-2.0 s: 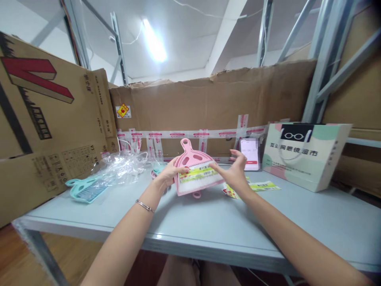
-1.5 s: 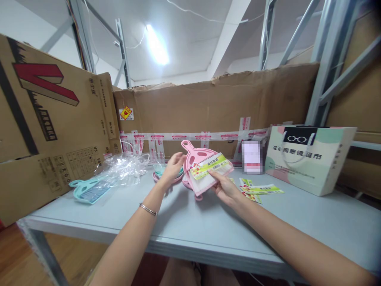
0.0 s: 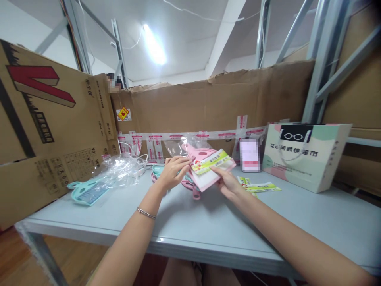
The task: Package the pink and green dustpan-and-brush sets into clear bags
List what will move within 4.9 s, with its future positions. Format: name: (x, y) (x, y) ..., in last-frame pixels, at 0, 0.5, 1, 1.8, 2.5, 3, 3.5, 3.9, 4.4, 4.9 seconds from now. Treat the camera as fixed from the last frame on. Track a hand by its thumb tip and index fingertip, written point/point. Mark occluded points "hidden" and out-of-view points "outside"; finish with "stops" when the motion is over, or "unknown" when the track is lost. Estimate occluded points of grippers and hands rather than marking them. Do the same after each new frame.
pink dustpan-and-brush set with label: (208, 166) (213, 163) (215, 162) (198, 170) (199, 175) (198, 168) (199, 167) (200, 168) (200, 160) (198, 157)
clear plastic bag: (186, 148) (192, 147) (194, 149) (193, 158) (199, 168) (198, 168) (199, 166) (200, 167) (200, 160) (198, 157)
left hand: (188, 166)/(195, 163) (191, 168)/(199, 167) (167, 153)/(168, 152) (192, 175)/(191, 166) (188, 170)/(189, 172) (187, 171)/(187, 168) (188, 169)/(186, 173) (187, 164)/(185, 161) (190, 171)/(188, 162) (188, 166)/(185, 161)

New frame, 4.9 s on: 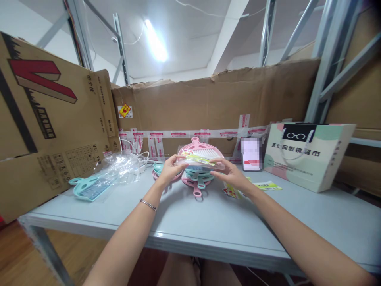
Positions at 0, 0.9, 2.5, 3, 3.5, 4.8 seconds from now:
pink dustpan-and-brush set with label: (200, 155) (201, 155) (253, 153) (274, 177) (291, 195) (293, 196)
clear plastic bag: (200, 155) (201, 155) (251, 155) (273, 179) (290, 197) (299, 202)
green dustpan: (159, 168) (159, 168) (159, 168) (159, 168) (159, 168) (185, 152)
left hand: (190, 164)/(186, 159) (187, 162)/(183, 162) (186, 157)/(181, 152) (188, 159)/(184, 155) (187, 158)/(183, 156) (171, 163)/(178, 166)
right hand: (211, 174)/(208, 162) (214, 165)/(216, 157) (275, 162)/(272, 153) unknown

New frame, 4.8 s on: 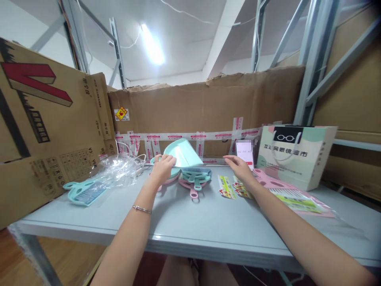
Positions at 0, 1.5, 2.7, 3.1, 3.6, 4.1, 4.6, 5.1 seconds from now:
green dustpan: (182, 154) (185, 159) (196, 178) (198, 176) (202, 181) (196, 190) (197, 190) (192, 184)
green hand brush: (196, 175) (197, 178) (195, 172) (198, 171) (200, 176) (195, 185) (196, 185) (191, 179)
left hand: (168, 166)/(175, 168) (174, 159)/(173, 154) (186, 163)/(189, 157) (187, 161)/(193, 158) (194, 168)/(195, 161) (192, 165)/(195, 168) (195, 166)/(196, 171) (190, 171)/(190, 167)
right hand: (225, 158)/(224, 157) (201, 176)/(197, 172) (202, 164)/(200, 163) (206, 161)/(204, 158) (203, 164)/(201, 163) (196, 169)/(191, 169) (195, 166)/(193, 168) (217, 159)/(217, 160)

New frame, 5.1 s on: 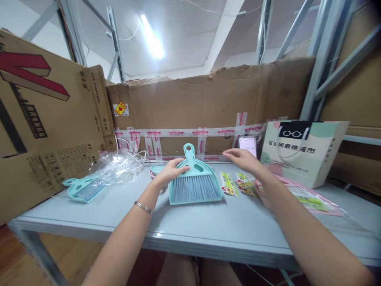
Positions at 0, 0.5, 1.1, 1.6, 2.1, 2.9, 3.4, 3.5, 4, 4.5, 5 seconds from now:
green dustpan: (194, 181) (194, 182) (191, 181) (190, 165) (194, 165) (197, 165) (193, 168) (194, 168) (194, 167) (195, 168) (202, 176)
green hand brush: (193, 176) (193, 177) (191, 176) (188, 159) (192, 158) (193, 159) (189, 162) (190, 161) (191, 161) (192, 162) (198, 168)
yellow-green label card: (227, 184) (228, 184) (228, 164) (195, 169) (199, 165) (200, 163) (197, 166) (198, 165) (199, 164) (201, 166) (209, 171)
clear plastic bag: hidden hidden hidden hidden hidden (118, 166) (115, 162) (116, 163) (117, 164) (119, 156) (182, 145)
left hand: (192, 167)/(192, 164) (192, 168)/(193, 166) (189, 165)/(187, 170) (180, 152)/(180, 153) (192, 163)/(183, 154) (177, 148)/(176, 151) (124, 166)/(125, 167) (127, 166)/(127, 164) (125, 168)/(130, 166) (132, 157)/(134, 156) (172, 150)/(173, 150)
right hand: (221, 155)/(220, 156) (221, 176)/(225, 167) (229, 153)/(231, 155) (200, 157)/(206, 159) (204, 156)/(211, 159) (200, 164)/(201, 162) (197, 168)/(197, 166) (197, 167)/(198, 165) (199, 166)/(199, 164) (199, 167)/(199, 165) (206, 174)/(206, 171)

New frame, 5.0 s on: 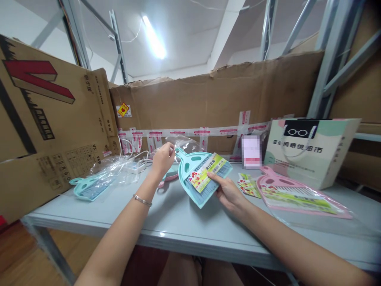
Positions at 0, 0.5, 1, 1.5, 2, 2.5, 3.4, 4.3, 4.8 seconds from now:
green dustpan: (202, 176) (203, 178) (207, 174) (207, 171) (201, 178) (188, 189) (201, 213) (203, 213) (205, 214)
green hand brush: (198, 168) (200, 171) (204, 168) (204, 164) (197, 171) (186, 180) (200, 206) (202, 206) (204, 207)
yellow-green label card: (207, 172) (206, 175) (210, 172) (212, 170) (205, 176) (195, 190) (204, 214) (206, 219) (209, 223)
clear plastic bag: (182, 146) (190, 157) (192, 158) (193, 158) (192, 166) (184, 176) (200, 211) (203, 213) (205, 214)
left hand: (172, 151)/(174, 151) (184, 165)/(186, 164) (193, 174)/(195, 173) (177, 155)/(175, 148) (198, 183)/(194, 176) (183, 193)/(178, 183) (185, 232)/(185, 198) (187, 263)/(183, 219) (181, 230)/(182, 237)
right hand: (206, 175)/(206, 172) (207, 176)/(207, 174) (209, 174)/(211, 171) (211, 172)/(213, 167) (204, 179)/(204, 176) (205, 179)/(214, 178) (230, 225)/(230, 203) (246, 246)/(235, 238) (238, 230)/(234, 226)

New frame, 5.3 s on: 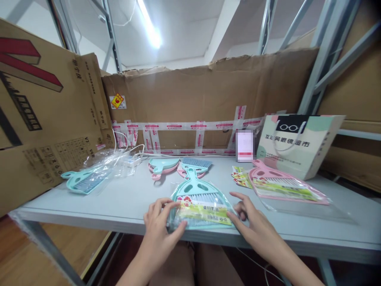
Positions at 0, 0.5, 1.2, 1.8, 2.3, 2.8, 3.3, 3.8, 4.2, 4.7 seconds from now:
green dustpan: (199, 203) (200, 202) (197, 202) (278, 175) (282, 181) (284, 183) (289, 183) stops
green hand brush: (198, 195) (199, 195) (196, 195) (275, 168) (279, 175) (281, 177) (285, 177) stops
yellow-green label card: (203, 211) (204, 211) (200, 208) (283, 182) (284, 189) (287, 189) (294, 189) stops
clear plastic bag: (199, 203) (200, 202) (197, 202) (278, 175) (282, 182) (284, 185) (291, 186) stops
green dustpan: (162, 164) (162, 164) (162, 164) (162, 164) (162, 164) (160, 164) (162, 158) (199, 168) (197, 166) (193, 190)
left hand: (181, 220)/(181, 211) (188, 228)/(184, 229) (176, 208)/(171, 215) (250, 180)/(244, 182) (265, 189)/(255, 184) (183, 160)/(181, 161) (173, 156)/(173, 158) (175, 179)/(179, 187) (176, 153)/(180, 159) (187, 172)/(191, 172)
right hand: (229, 210)/(229, 196) (230, 211)/(229, 199) (226, 207)/(226, 208) (318, 182)/(319, 182) (308, 187)/(320, 189) (323, 180)/(315, 178) (254, 147)/(250, 146) (214, 157)/(210, 159) (216, 171)/(207, 163) unknown

